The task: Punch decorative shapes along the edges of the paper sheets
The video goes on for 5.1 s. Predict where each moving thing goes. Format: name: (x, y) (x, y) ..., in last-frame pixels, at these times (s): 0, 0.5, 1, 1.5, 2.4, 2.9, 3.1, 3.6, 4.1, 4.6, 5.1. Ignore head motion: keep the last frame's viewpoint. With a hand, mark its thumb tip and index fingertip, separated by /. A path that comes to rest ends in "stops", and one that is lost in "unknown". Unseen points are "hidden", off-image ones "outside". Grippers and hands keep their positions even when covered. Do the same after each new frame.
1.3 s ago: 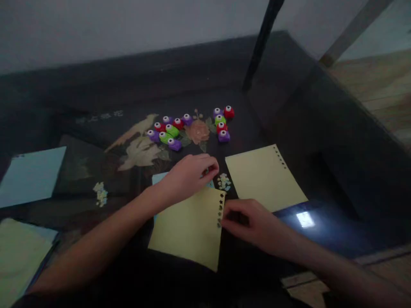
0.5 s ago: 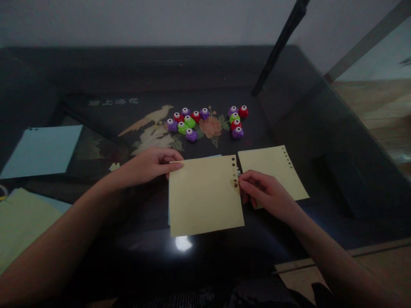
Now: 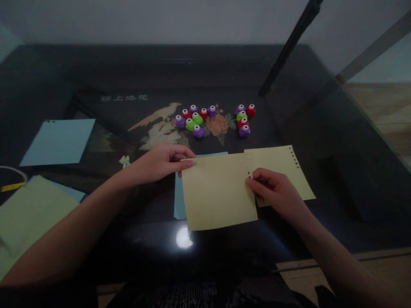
yellow paper sheet with punched edge: (218, 191) (251, 174) (281, 174) (278, 176) (275, 177) (275, 177) (276, 176) (276, 176) (276, 176) (276, 176) (276, 172)
left hand: (196, 164)/(196, 166) (228, 146)/(228, 148) (257, 148)/(258, 149) (251, 151)/(250, 148) (245, 182)/(247, 182) (245, 181)/(249, 181) (244, 180)/(247, 178) (244, 179)/(249, 177) (244, 180)/(250, 177) (243, 179)/(250, 176) (292, 211)/(294, 208)
right hand: (245, 181)/(251, 189) (282, 169)/(285, 167) (305, 164)/(306, 160) (300, 166)/(301, 161) (300, 167)/(301, 163) (305, 165)/(303, 162) (306, 165)/(303, 162) (306, 165)/(302, 163) (305, 166)/(301, 163) (304, 166)/(301, 164) (277, 147)/(269, 146)

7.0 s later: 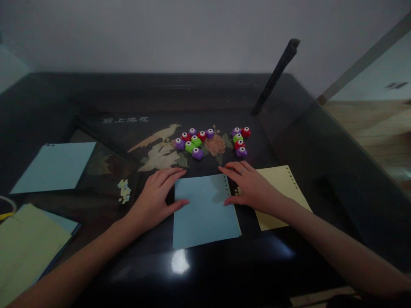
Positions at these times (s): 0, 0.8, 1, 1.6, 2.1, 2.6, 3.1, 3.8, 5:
blue paper sheet with punched edge: (205, 209) (205, 209) (205, 209) (203, 207) (197, 196) (196, 197) (196, 198) (191, 197) (196, 200)
purple craft punch: (180, 145) (180, 145) (180, 145) (180, 145) (180, 145) (180, 145) (180, 145) (180, 145) (247, 163)
left hand: (186, 198)/(186, 173) (187, 202)/(187, 176) (187, 202)/(186, 178) (183, 191)/(185, 190) (182, 188)/(178, 198) (180, 189)/(176, 199) (180, 190)/(172, 204) (179, 189)/(176, 196) (180, 192)/(176, 200)
right hand: (223, 202)/(219, 168) (223, 199)/(219, 176) (225, 193)/(221, 179) (226, 182)/(232, 184) (222, 192)/(225, 189) (223, 193)/(225, 191) (222, 194)/(225, 191) (194, 144)/(196, 144) (238, 172)/(238, 157)

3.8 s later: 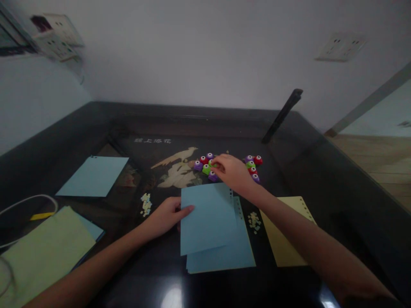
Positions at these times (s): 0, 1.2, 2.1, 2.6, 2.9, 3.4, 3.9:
blue paper sheet with punched edge: (207, 217) (211, 221) (224, 238) (221, 235) (222, 236) (224, 239) (222, 241)
purple craft punch: (198, 166) (261, 189) (266, 219) (265, 221) (264, 222) (262, 226) (260, 228)
left hand: (196, 208)/(192, 215) (197, 211)/(191, 219) (210, 223)/(204, 234) (208, 223)/(199, 236) (208, 225)/(194, 239) (210, 227)/(199, 241) (207, 230)/(189, 249)
right hand: (212, 167)/(213, 167) (253, 198)/(253, 183) (267, 223)/(254, 208) (264, 226)/(255, 212) (262, 225)/(256, 217) (261, 233)/(255, 221) (259, 239)/(253, 221)

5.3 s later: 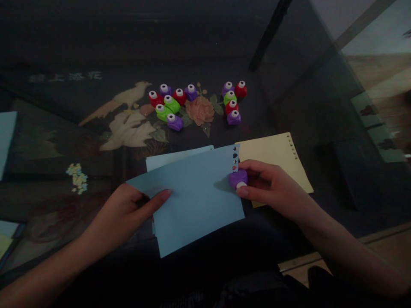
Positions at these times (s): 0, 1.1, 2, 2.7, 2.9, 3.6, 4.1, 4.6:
blue paper sheet with punched edge: (194, 197) (195, 197) (196, 196) (201, 194) (202, 192) (203, 193) (200, 193) (198, 192)
left hand: (170, 193)/(152, 216) (170, 196)/(152, 217) (171, 195)/(157, 215) (178, 196)/(167, 214) (179, 197)/(172, 213) (178, 201)/(169, 224) (174, 193)/(159, 224) (173, 192)/(159, 215)
right hand: (233, 194)/(230, 175) (232, 193)/(232, 178) (233, 190)/(235, 180) (236, 188)/(238, 178) (236, 186)/(238, 176) (234, 185)/(236, 174) (235, 191)/(232, 172) (238, 185)/(233, 169)

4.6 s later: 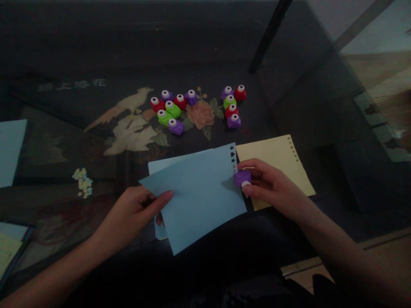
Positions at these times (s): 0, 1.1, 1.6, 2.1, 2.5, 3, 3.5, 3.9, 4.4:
blue paper sheet with punched edge: (199, 195) (188, 188) (171, 186) (175, 187) (179, 194) (183, 197) (181, 192) (184, 190) (192, 197)
purple craft punch: (243, 179) (247, 170) (250, 164) (267, 134) (250, 103) (243, 104) stops
left hand: (175, 195)/(161, 218) (165, 186)/(149, 208) (150, 180)/(137, 200) (151, 181)/(146, 190) (156, 183)/(150, 192) (160, 187)/(156, 196) (158, 184)/(154, 195) (159, 183)/(153, 197) (166, 192)/(159, 205)
right hand: (238, 188)/(234, 172) (246, 172)/(239, 161) (243, 174)/(241, 155) (259, 146)/(259, 128) (246, 107)/(249, 99) (242, 109)/(246, 101) (245, 105)/(250, 97) (233, 155)/(228, 155) (221, 174)/(219, 165)

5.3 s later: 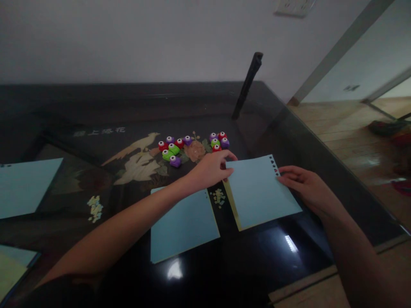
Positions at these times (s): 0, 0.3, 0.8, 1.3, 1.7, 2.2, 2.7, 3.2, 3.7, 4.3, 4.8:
blue paper sheet with punched edge: (260, 191) (259, 195) (257, 195) (252, 196) stops
blue paper sheet with punched edge: (184, 224) (184, 224) (184, 224) (184, 224) (184, 224) (184, 224) (184, 224) (180, 216) (177, 217) (176, 203) (180, 199)
left hand: (231, 171)/(236, 163) (231, 177)/(234, 171) (228, 180)/(232, 174) (216, 161)/(220, 157) (164, 188)/(169, 181) (174, 203)/(172, 179) (173, 203)/(174, 180) (164, 196)/(164, 188) (157, 190)/(156, 187) (161, 197)/(161, 205) (163, 203)/(165, 207)
right hand: (276, 179)/(275, 173) (271, 183)/(271, 178) (269, 184)/(269, 177) (271, 179)/(271, 175) (218, 187)/(214, 180) (198, 194)/(197, 173) (200, 187)/(197, 180) (200, 185)/(202, 183) (200, 196)/(204, 194) (203, 177)/(204, 185) (201, 191)/(207, 193)

